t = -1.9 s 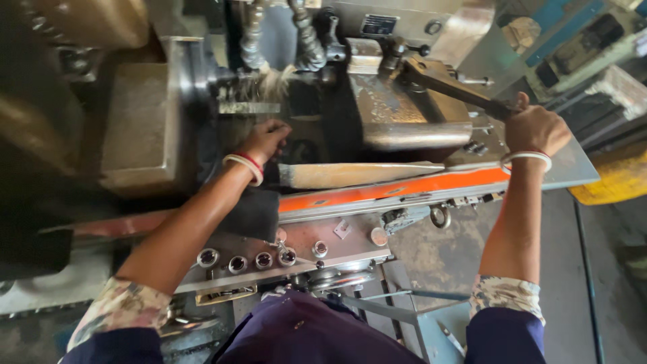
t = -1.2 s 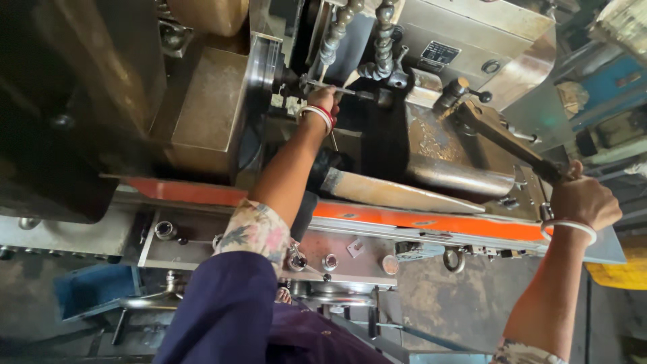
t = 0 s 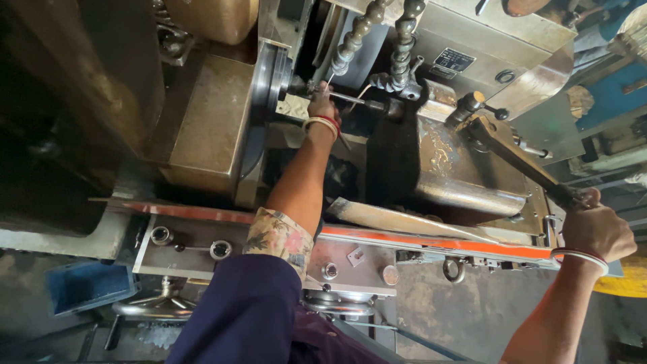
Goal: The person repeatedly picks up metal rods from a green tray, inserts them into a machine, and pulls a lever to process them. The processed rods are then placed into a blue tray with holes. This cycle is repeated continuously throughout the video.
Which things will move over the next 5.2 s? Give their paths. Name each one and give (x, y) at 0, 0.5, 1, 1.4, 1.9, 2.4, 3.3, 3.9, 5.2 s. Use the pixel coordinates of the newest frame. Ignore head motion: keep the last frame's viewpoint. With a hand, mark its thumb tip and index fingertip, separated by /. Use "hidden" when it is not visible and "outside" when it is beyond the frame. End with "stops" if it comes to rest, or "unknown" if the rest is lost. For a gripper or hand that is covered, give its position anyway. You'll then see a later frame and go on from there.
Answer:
steel rod 1: (344, 97) (346, 121) (325, 105) (334, 102) (332, 108) (267, 122) outside outside hidden
steel rod 2: (343, 139) (352, 134) (336, 107) (341, 97) (341, 96) (341, 96) hidden hidden hidden
left hand: (322, 79)/(332, 91) (329, 99)/(338, 97) (320, 82)/(322, 84) (319, 80)/(318, 78) (320, 81)/(329, 80) (281, 135)/(256, 116) (10, 363)/outside outside outside
right hand: (595, 193)/(593, 221) (596, 198)/(591, 217) (604, 188)/(598, 211) (594, 196)/(592, 227) (583, 233)/(616, 221) (210, 256)/(211, 237) (56, 353)/outside outside outside

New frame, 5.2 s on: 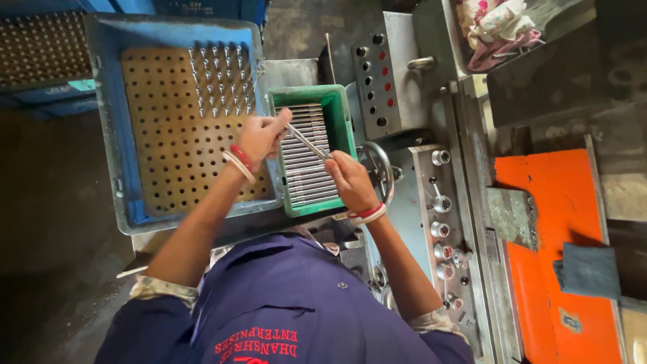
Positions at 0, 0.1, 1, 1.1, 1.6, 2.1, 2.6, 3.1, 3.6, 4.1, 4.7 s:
steel rod 3: (307, 143) (313, 150) (364, 171) (363, 171) (355, 185) (374, 178) (285, 147) (545, 168) (585, 244) hidden hidden
left hand: (288, 114)/(284, 136) (285, 108)/(287, 127) (370, 157)/(355, 163) (370, 153)/(355, 165) (371, 164)/(352, 180) (385, 153)/(375, 159) (298, 112)/(299, 113) (616, 147)/(608, 150) outside (568, 264)/(561, 262) (559, 272)/(558, 270)
right hand: (326, 162)/(332, 166) (336, 168)/(343, 173) (372, 191)/(369, 192) (374, 192)/(375, 187) (357, 200)/(363, 200) (380, 199)/(388, 223) (373, 326)/(376, 337) outside outside outside outside

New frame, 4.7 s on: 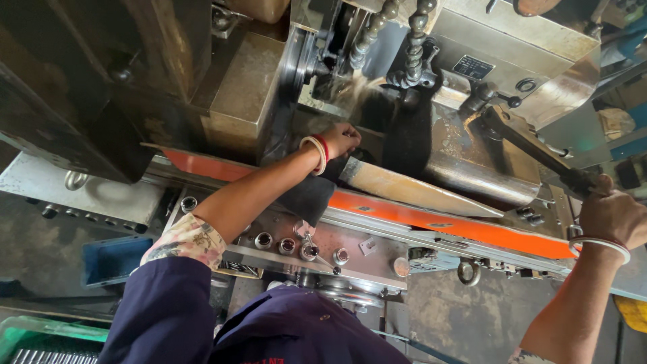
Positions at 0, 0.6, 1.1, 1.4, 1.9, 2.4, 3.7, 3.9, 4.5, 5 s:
long dark tailstock lever: (536, 150) (537, 151) (539, 152) (538, 153) (542, 160) (542, 163) (553, 160) (555, 161) (553, 163) (524, 147)
steel rod 2: hidden hidden hidden (370, 88) (359, 89) (362, 91) (357, 117) (345, 104) (356, 95) (379, 125)
steel rod 3: hidden hidden hidden (347, 148) (367, 134) (364, 134) (369, 131) (358, 104) (367, 91) (363, 83)
left hand: (360, 141)/(359, 139) (360, 144)/(360, 143) (360, 143)/(358, 141) (375, 104)/(374, 104) (364, 74)/(366, 83) (363, 78)/(363, 88) (344, 93)/(349, 95) (345, 78)/(348, 85) (338, 76)/(344, 75) (395, 102)/(401, 97)
right hand: (607, 183)/(604, 200) (608, 184)/(604, 202) (609, 183)/(605, 201) (609, 186)/(605, 205) (613, 195)/(613, 218) (617, 202)/(613, 224) (625, 196)/(615, 211) (629, 200)/(617, 213) (602, 208)/(628, 215) (348, 270)/(338, 267)

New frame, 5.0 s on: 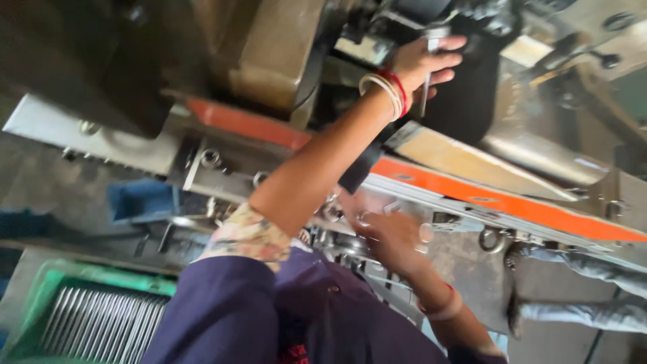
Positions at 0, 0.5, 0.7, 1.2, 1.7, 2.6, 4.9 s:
steel rod 2: (428, 79) (234, 202) (166, 245) (203, 232) (235, 220) (209, 230) hidden
left hand: (452, 51)/(459, 44) (167, 152)/(168, 149) (163, 193)/(169, 205) (215, 193)/(207, 202) (222, 170)/(222, 182) (199, 246)/(196, 244) unknown
right hand: (373, 234)/(363, 230) (240, 199)/(232, 172) (217, 212)/(223, 202) (232, 203)/(233, 211) (259, 190)/(262, 196) (251, 232)/(254, 218) (297, 236)/(301, 233)

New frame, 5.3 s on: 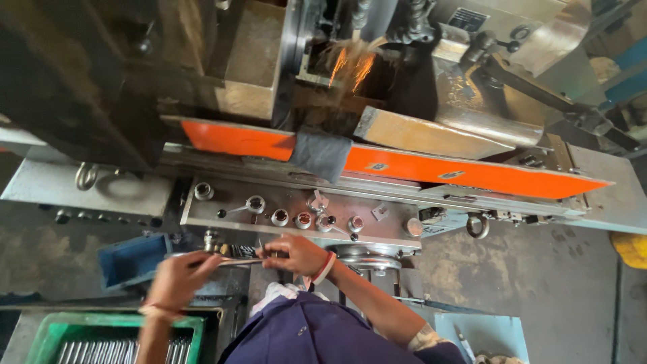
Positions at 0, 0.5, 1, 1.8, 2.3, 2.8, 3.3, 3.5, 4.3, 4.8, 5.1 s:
steel rod 4: (235, 262) (279, 235) (291, 215) (319, 226) (313, 214) (221, 273) (189, 324) (178, 330) (231, 345) (205, 325) (206, 242)
left hand: (213, 261)/(211, 262) (257, 215)/(264, 221) (293, 201)/(283, 194) (322, 209)/(315, 225) (305, 193)/(302, 201) (200, 236)/(209, 240) (156, 292)/(162, 299) (140, 303)/(145, 310) (185, 329)/(196, 335) (161, 293)/(170, 297) (193, 190)/(195, 186)
right hand: (267, 264)/(265, 253) (293, 245)/(300, 243) (310, 229)/(309, 231) (332, 241)/(331, 239) (321, 225)/(317, 232) (370, 297)/(366, 311) (356, 326)/(355, 333) (374, 328)/(380, 342) (440, 352)/outside (400, 321)/(408, 322) (478, 262)/(480, 265)

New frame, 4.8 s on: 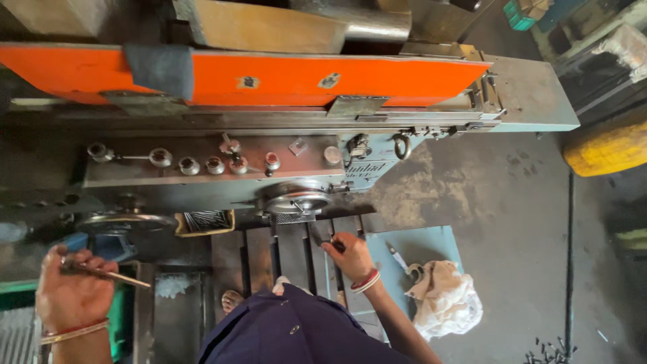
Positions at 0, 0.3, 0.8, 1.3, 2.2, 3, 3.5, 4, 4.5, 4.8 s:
long dark tailstock lever: (464, 3) (464, 3) (447, 10) (435, 21) (446, 19) (443, 15) (421, 11) outside outside outside
steel rod 3: hidden hidden outside outside (251, 22) (235, 7) (241, 2) outside (230, 6) (260, 24)
steel rod 4: (114, 276) outside (191, 31) (238, 11) (241, 10) outside outside outside stops
left hand: (52, 250)/(64, 252) outside/(5, 111) outside outside (229, 6)/outside outside outside outside outside outside
right hand: (326, 244)/(335, 243) (381, 169)/(382, 171) (491, 15)/(507, 26) (472, 10)/(479, 33) (494, 23)/(503, 45) (502, 17)/(510, 44) (479, 27)/(490, 62) (467, 23)/(479, 36) (465, 29)/(494, 5) (282, 151)/(284, 146)

